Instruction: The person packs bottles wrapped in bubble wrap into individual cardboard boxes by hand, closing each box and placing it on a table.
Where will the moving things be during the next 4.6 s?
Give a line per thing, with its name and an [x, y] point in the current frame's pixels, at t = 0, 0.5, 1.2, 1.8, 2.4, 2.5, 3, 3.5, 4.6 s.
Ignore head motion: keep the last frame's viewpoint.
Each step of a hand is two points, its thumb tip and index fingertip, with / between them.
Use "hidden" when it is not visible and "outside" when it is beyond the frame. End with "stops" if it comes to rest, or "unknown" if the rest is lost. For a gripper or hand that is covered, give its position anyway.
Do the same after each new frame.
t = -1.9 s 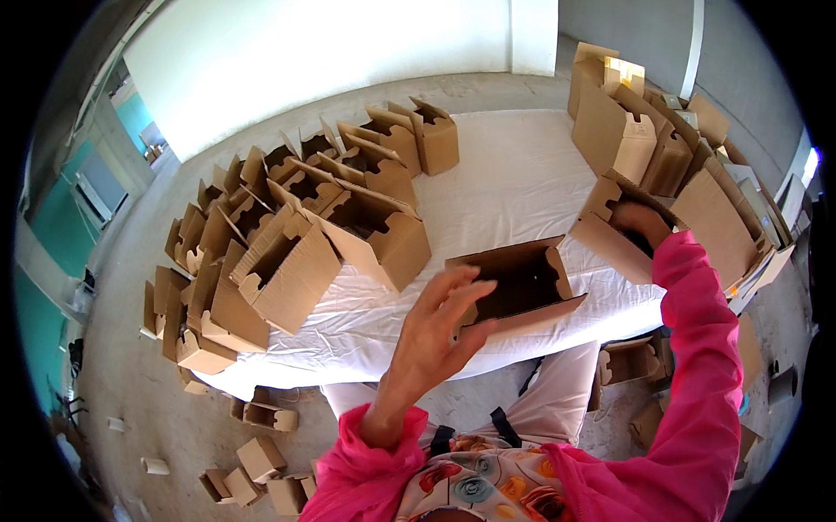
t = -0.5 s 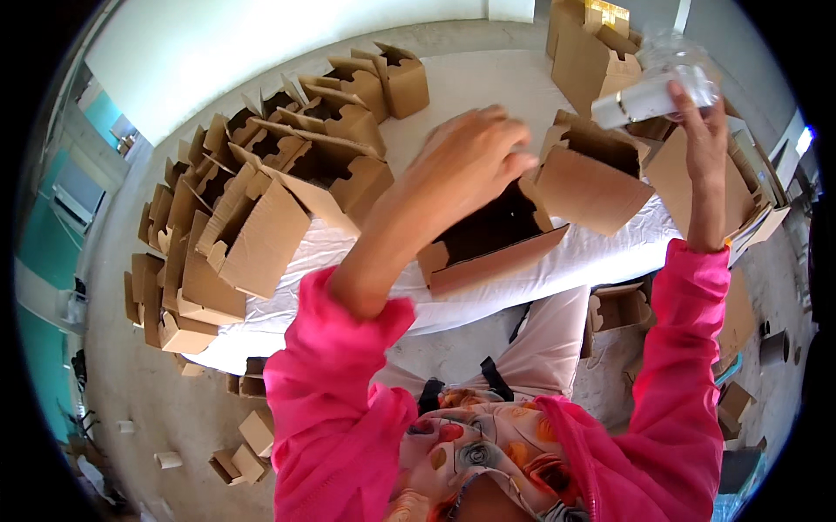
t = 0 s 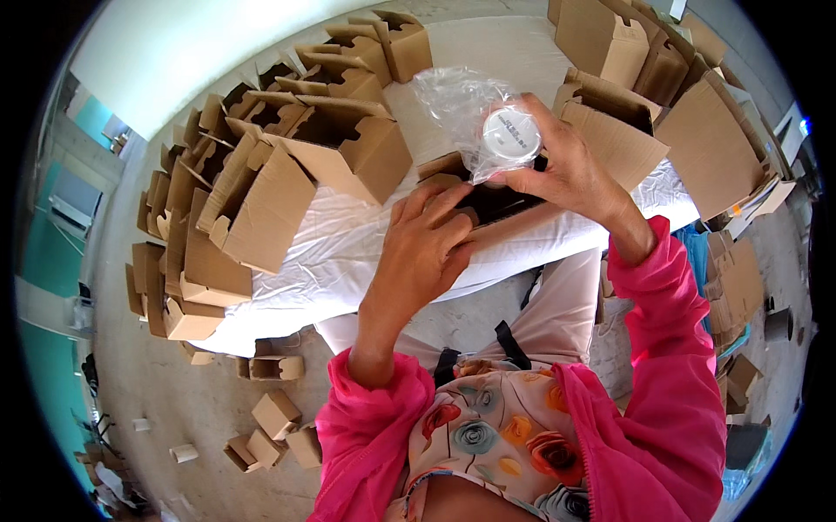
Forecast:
brown cardboard box: [496, 206] [465, 188] [502, 194] [493, 193] [497, 190] [496, 187] [497, 201] [491, 208] [420, 88]
white bottle in clear plastic wrap: [503, 134] [506, 179] [463, 191] [432, 127] [401, 72] stops
left hand: [466, 246]/[466, 223] [460, 242]/[469, 216] [457, 240]/[448, 228] [468, 233]/[451, 226] [464, 228]/[453, 205] [467, 226]/[450, 197] [459, 218]/[432, 184] [421, 196]/[426, 172] [431, 239]/[431, 212]
right hand: [492, 175]/[492, 110] [506, 215]/[485, 148] [482, 216]/[456, 189] [465, 226]/[458, 214] [557, 203]/[559, 176] [551, 196]/[560, 158] [539, 184]/[546, 154] [533, 256]/[538, 190] [574, 127]/[580, 84]

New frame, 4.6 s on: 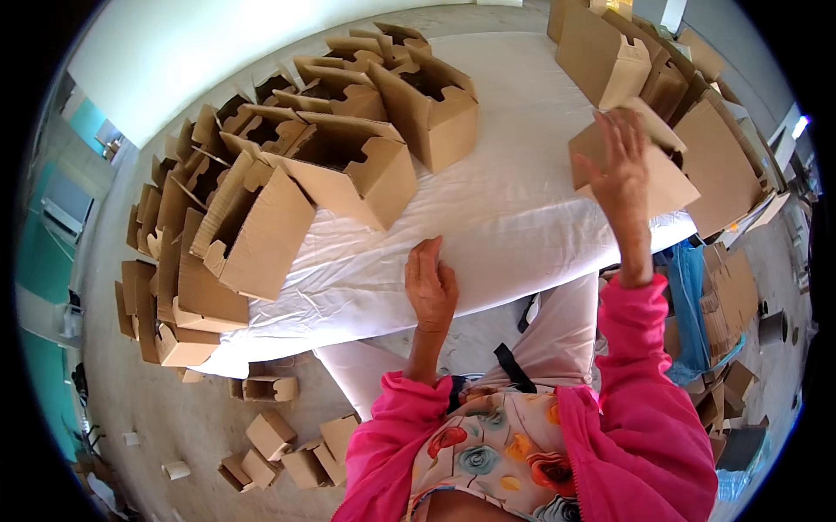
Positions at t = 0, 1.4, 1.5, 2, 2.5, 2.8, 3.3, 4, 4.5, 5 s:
brown cardboard box: [632, 163] [574, 136] [578, 133] [568, 161] [446, 249] [418, 238] [412, 236] [421, 241] [420, 249] [420, 236]
left hand: [438, 265]/[439, 238] [519, 143]/[485, 131] [524, 145]/[492, 128] [487, 232]/[481, 219] [435, 321]/[421, 307] [407, 274]/[406, 274] [408, 256]/[395, 265] [374, 297]/[344, 247] [407, 301]/[336, 249] [398, 306]/[391, 299]
right hand: [585, 154]/[595, 112] [591, 183]/[585, 182] [587, 182]/[579, 186] [602, 198]/[595, 181] [497, 293]/[491, 278] [469, 262]/[470, 234] [477, 248]/[492, 236] [504, 208]/[501, 194] [489, 213]/[487, 169] [452, 67]/[444, 57]

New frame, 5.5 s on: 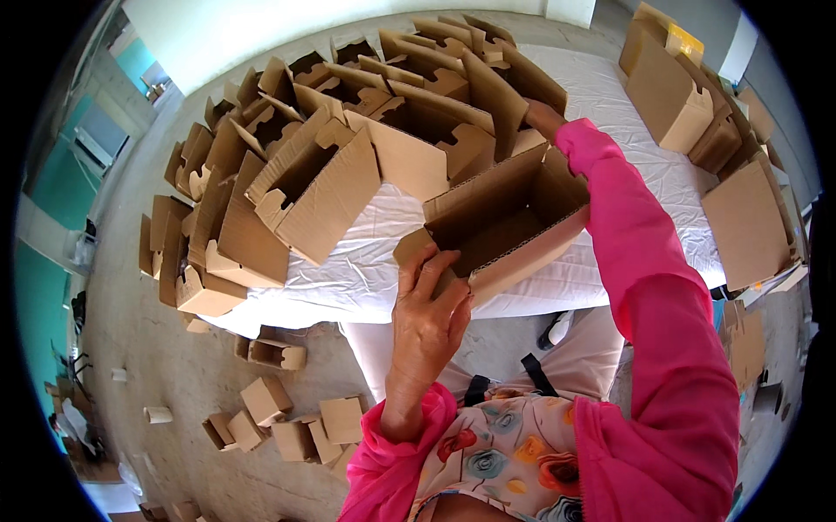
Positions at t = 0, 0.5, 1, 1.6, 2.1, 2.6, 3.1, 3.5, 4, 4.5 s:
brown cardboard box: [513, 102] [516, 97] [583, 57] [566, 74] [546, 126] stops
brown cardboard box: [500, 222] [502, 218] [506, 218] [512, 223] [541, 238] [541, 238] [541, 238] [541, 238] [541, 238] [503, 246]
white bottle in clear plastic wrap: hidden [509, 68] [545, 53] [598, 37] [567, 41] [466, 114] [491, 128] [465, 117] [529, 133] [484, 229]
left hand: [464, 296]/[463, 289] [462, 290]/[459, 285] [478, 289]/[461, 265] [483, 273]/[464, 238] [483, 234]/[445, 183] [482, 204]/[399, 127] [470, 222]/[465, 142] [463, 213]/[407, 140] [516, 227]/[458, 245] [478, 300]/[472, 290]
right hand: [488, 105]/[491, 103] [497, 81]/[498, 74] [635, 15]/outside [573, 47]/[586, 23] [598, 9]/outside [493, 72]/[494, 71] [528, 86]/[522, 74] [474, 249]/[463, 225] [515, 152]/[493, 107] [524, 258]/[487, 206]

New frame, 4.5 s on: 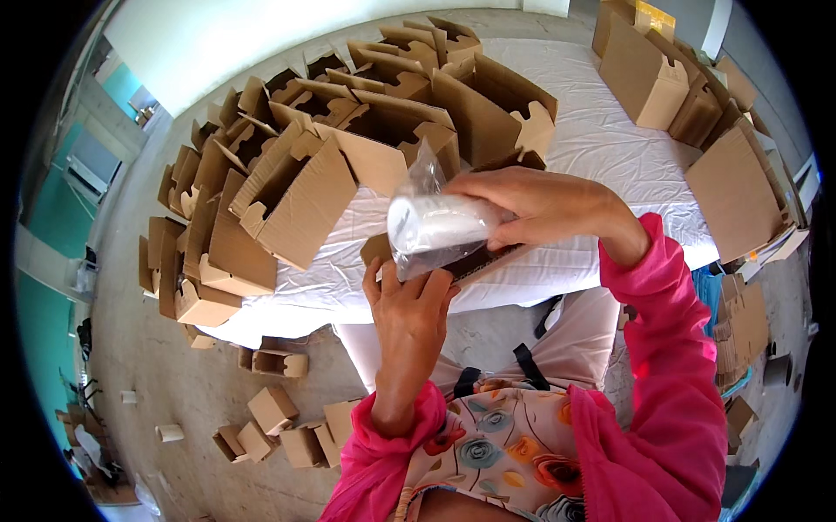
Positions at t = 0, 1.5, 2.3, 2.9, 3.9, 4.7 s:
brown cardboard box: [495, 114] [495, 114] [495, 114] [495, 114] [544, 187] [474, 254]
brown cardboard box: [468, 235] [480, 219] [478, 227] [641, 186] [665, 167] [665, 167]
white bottle in clear plastic wrap: [441, 219] [466, 229] hidden hidden hidden hidden
left hand: [450, 290]/[443, 280] [443, 259]/[419, 239] [422, 249]/[422, 220] [484, 213]/[473, 176] [507, 222]/[515, 217] [393, 275]/[400, 246]
right hand: [489, 244]/[448, 198] [535, 222]/[550, 160] [525, 244]/[521, 188] [665, 231]/[691, 202] [651, 191]/[673, 159] [537, 286]/[533, 266]

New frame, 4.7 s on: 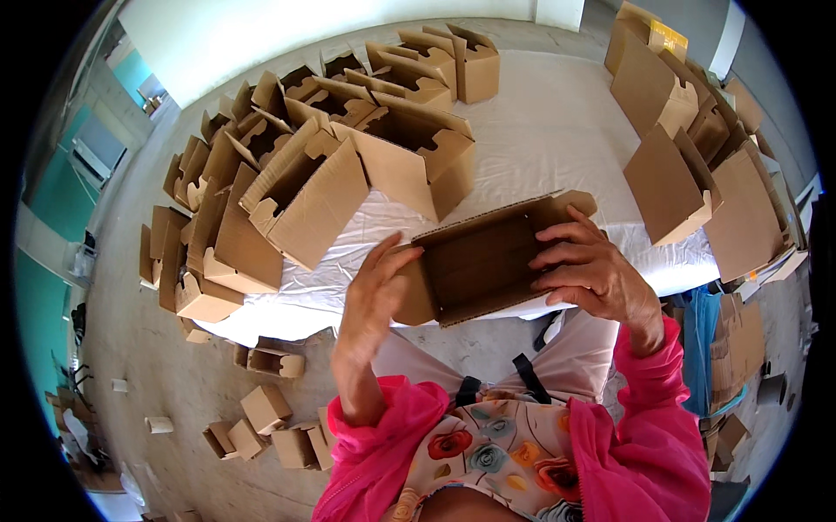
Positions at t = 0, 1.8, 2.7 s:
brown cardboard box: [489, 264] [486, 261] [506, 254]
white bottle in clear plastic wrap: hidden [538, 167] [488, 276]
left hand: [404, 281]/[412, 252] [419, 269]/[401, 219] [429, 258]/[408, 242]
right hand: [547, 297]/[543, 278] [521, 222]/[516, 116] [476, 271]/[457, 246]

